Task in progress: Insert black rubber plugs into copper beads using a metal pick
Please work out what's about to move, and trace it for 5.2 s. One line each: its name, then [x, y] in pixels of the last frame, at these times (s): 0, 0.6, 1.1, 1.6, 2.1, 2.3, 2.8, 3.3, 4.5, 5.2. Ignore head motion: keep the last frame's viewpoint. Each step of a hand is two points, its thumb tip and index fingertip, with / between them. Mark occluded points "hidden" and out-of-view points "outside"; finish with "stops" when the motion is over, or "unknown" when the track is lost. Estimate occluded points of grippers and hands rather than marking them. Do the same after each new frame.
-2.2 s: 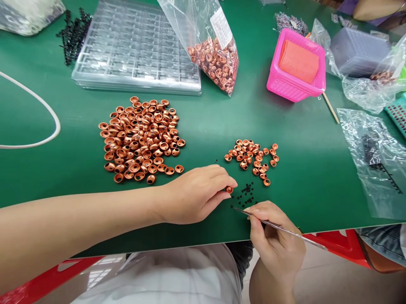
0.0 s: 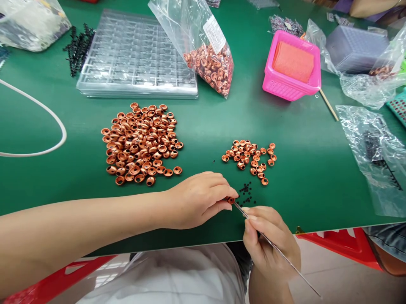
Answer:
metal tweezers: [277, 249] [278, 249] [277, 245] [276, 242] [282, 244] [294, 236] [288, 237] hidden [240, 270] [275, 247]
copper bead: [231, 200] [231, 200] [230, 201] [228, 206] [231, 203] [232, 202] [231, 202] [233, 206] [229, 229] hidden
left hand: [232, 205]/[236, 201] [232, 204]/[237, 202] [232, 203]/[236, 203] [226, 205]/[232, 209] [232, 206]/[238, 207] [231, 206]/[238, 208] [232, 208]/[238, 206] [232, 211]/[242, 211] [230, 231]/[236, 236] [195, 193]/[202, 200]
right hand: [248, 224]/[251, 221] [249, 223]/[252, 221] [249, 222]/[252, 219] [249, 223]/[249, 221] [252, 222]/[256, 220] [264, 220]/[273, 219] [260, 222]/[268, 221] [269, 237]/[262, 226] [248, 248]/[221, 237] [255, 222]/[255, 221]

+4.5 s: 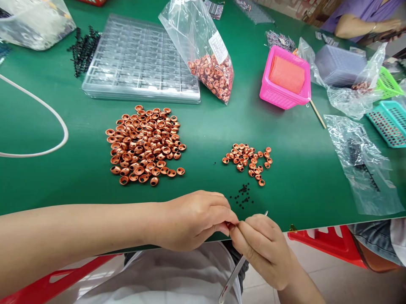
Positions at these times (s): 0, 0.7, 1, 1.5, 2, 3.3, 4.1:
metal tweezers: [241, 263] [272, 241] [282, 231] [300, 225] [314, 227] [294, 217] [278, 222]
copper bead: [231, 225] hidden hidden hidden [168, 184] stops
copper bead: [225, 160] [225, 160] [225, 160] [226, 160] [224, 197] [224, 196] [228, 192]
left hand: [232, 227]/[237, 232] [198, 193]/[204, 199] [195, 182]/[198, 177] [226, 165]/[222, 160] [221, 197]/[220, 198] [224, 198]/[228, 192] [226, 194]/[231, 196]
right hand: [247, 243]/[224, 233] [253, 219]/[254, 218] [264, 211]/[269, 211] [284, 214]/[282, 208] [309, 227]/[293, 206] [274, 208]/[281, 204] [256, 214]/[259, 210]

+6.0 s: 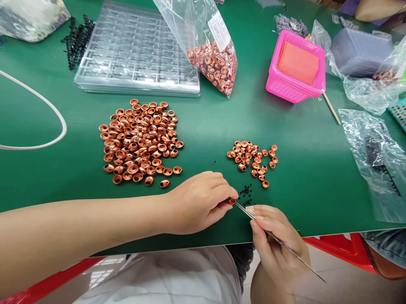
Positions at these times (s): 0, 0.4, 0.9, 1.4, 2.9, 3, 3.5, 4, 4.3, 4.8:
metal tweezers: [280, 241] [278, 242] [276, 244] [278, 245] [288, 243] [289, 242] [288, 241] [294, 241] [290, 233] [290, 236]
copper bead: [232, 200] [232, 201] [232, 201] [232, 200] hidden hidden hidden [193, 172] stops
copper bead: [230, 155] [230, 155] [230, 155] [230, 155] [230, 155] [230, 155] [226, 160] [219, 204] [219, 204] hidden
left hand: [232, 202]/[236, 201] [231, 202]/[235, 202] [230, 202]/[235, 202] [230, 202]/[235, 203] [209, 180]/[205, 173] [217, 169]/[216, 160] [224, 162]/[225, 160] [217, 207]/[213, 208] [219, 214]/[213, 207] [209, 204]/[221, 211]
right hand: [254, 224]/[256, 221] [252, 224]/[255, 221] [252, 224]/[255, 223] [252, 225]/[255, 224] [262, 226]/[269, 225] [262, 226]/[269, 226] [261, 227]/[269, 226] [266, 225]/[273, 224] [265, 219]/[270, 217] [265, 221]/[272, 219]

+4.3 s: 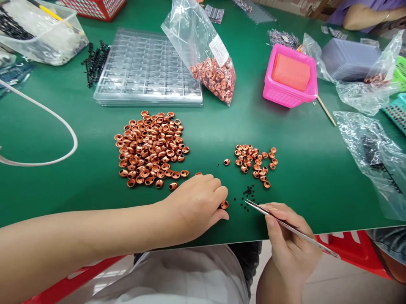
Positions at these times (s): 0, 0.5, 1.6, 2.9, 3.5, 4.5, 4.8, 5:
metal tweezers: [291, 228] [291, 231] [296, 229] [294, 232] [293, 232] [280, 245] [279, 247] [279, 248]
copper bead: [224, 204] hidden [233, 200] [232, 200] [233, 200] [234, 204] stops
left hand: [224, 214]/[218, 207] [214, 205]/[226, 211] [230, 203]/[236, 202] [230, 203]/[235, 202] [231, 203]/[236, 202] [235, 206]/[237, 206] stops
right hand: [267, 217]/[272, 213] [267, 218]/[274, 216] [271, 217]/[275, 216] [269, 218]/[274, 216] [267, 218]/[270, 215] [254, 227]/[257, 225] stops

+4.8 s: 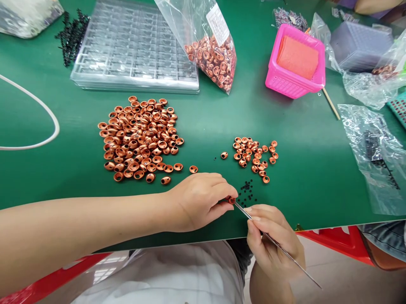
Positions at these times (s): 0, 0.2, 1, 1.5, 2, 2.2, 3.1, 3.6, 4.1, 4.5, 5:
metal tweezers: [277, 245] [277, 247] [277, 242] [281, 247] [289, 239] [288, 239] [296, 227] [292, 230] [290, 232] [289, 232] [293, 232]
copper bead: [232, 200] [231, 200] [231, 201] [231, 209] [199, 189] hidden hidden hidden hidden hidden hidden
copper bead: [224, 155] [224, 155] [224, 155] [224, 155] [224, 155] [224, 155] [223, 178] [223, 193] stops
left hand: [233, 202]/[234, 201] [233, 202]/[234, 201] [233, 202]/[234, 203] [229, 208]/[234, 213] [203, 190]/[206, 188] [212, 170]/[215, 161] [214, 192]/[221, 197] [220, 192]/[226, 192] [219, 192]/[224, 192] [217, 194]/[226, 191] [219, 194]/[224, 195]
right hand: [252, 223]/[255, 223] [251, 223]/[254, 224] [251, 222]/[254, 223] [252, 226]/[256, 226] [261, 222]/[269, 224] [260, 222]/[268, 223] [268, 214]/[274, 213] [266, 217]/[270, 216] [263, 219]/[267, 218] [263, 218]/[267, 218] [266, 218]/[271, 220]

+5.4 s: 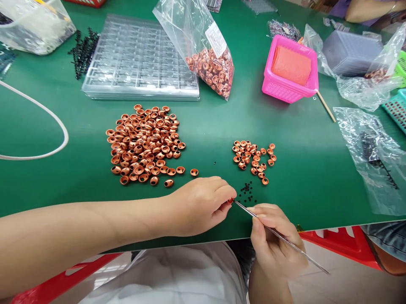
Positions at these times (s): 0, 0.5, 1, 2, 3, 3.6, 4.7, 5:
metal tweezers: [282, 237] [277, 239] [274, 244] [274, 242] [276, 242] [282, 241] stops
right hand: [256, 220]/[260, 221] [249, 221]/[252, 219] [247, 222]/[249, 221] [247, 221]/[249, 220] [248, 222]/[252, 221] [254, 222]/[259, 221] stops

